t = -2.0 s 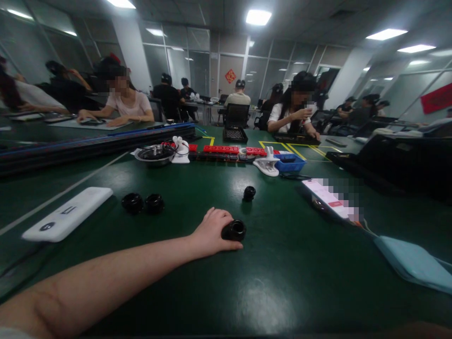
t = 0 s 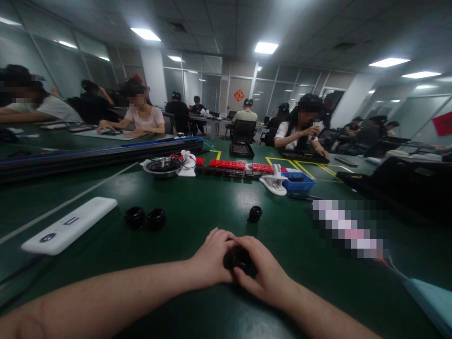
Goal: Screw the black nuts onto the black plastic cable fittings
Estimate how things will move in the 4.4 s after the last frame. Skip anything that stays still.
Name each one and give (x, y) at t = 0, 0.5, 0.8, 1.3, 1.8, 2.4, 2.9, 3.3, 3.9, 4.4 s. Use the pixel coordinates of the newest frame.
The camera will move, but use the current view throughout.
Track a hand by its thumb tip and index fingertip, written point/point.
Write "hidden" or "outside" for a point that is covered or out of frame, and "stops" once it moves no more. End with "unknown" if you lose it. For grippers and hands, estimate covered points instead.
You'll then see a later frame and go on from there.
right hand: (241, 270)/(233, 242) (242, 266)/(237, 238) (238, 268)/(238, 236) (237, 268)/(243, 231) (237, 265)/(240, 233) (240, 267)/(237, 238) stops

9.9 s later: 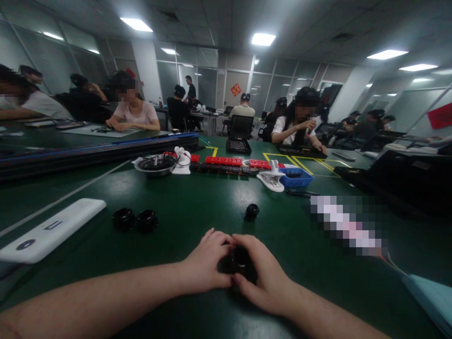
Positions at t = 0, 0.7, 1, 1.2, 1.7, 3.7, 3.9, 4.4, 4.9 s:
black plastic cable fitting with nut: (238, 260) (234, 262) (236, 263) (236, 261) (236, 258) hidden (245, 268) (238, 260) (237, 263)
left hand: (235, 282)/(239, 255) (233, 283)/(239, 256) (236, 286)/(238, 256) (233, 282)/(237, 251) (234, 280)/(236, 256) (255, 282)/(262, 285) (218, 223)/(223, 212) (232, 285)/(235, 256) (229, 285)/(235, 260)
right hand: (238, 274)/(232, 239) (235, 274)/(230, 244) (237, 280)/(229, 243) (235, 275)/(231, 243) (238, 271)/(233, 242) (240, 275)/(227, 257) (239, 279)/(229, 252) (241, 278)/(233, 246) (237, 280)/(230, 248)

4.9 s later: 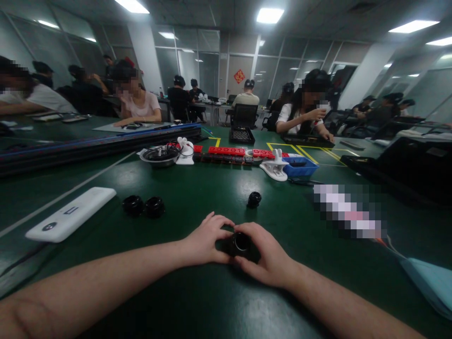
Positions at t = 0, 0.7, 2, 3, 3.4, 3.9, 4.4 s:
right hand: (240, 258)/(233, 230) (237, 261)/(233, 223) (238, 263)/(232, 223) (242, 259)/(236, 221) (243, 257)/(235, 225) stops

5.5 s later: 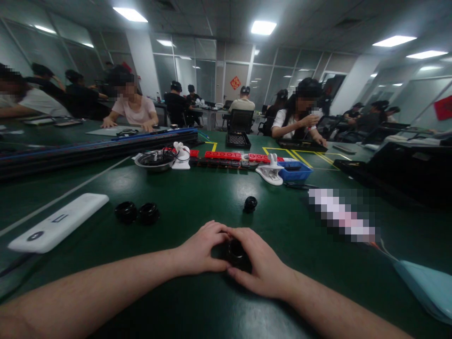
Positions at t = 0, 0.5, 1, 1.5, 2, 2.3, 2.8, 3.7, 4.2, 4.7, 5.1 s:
right hand: (234, 269)/(226, 233) (237, 271)/(226, 233) (235, 271)/(227, 232) (234, 267)/(228, 232) (234, 270)/(227, 235) (239, 264)/(231, 237) (236, 268)/(227, 236) (235, 262)/(231, 232) stops

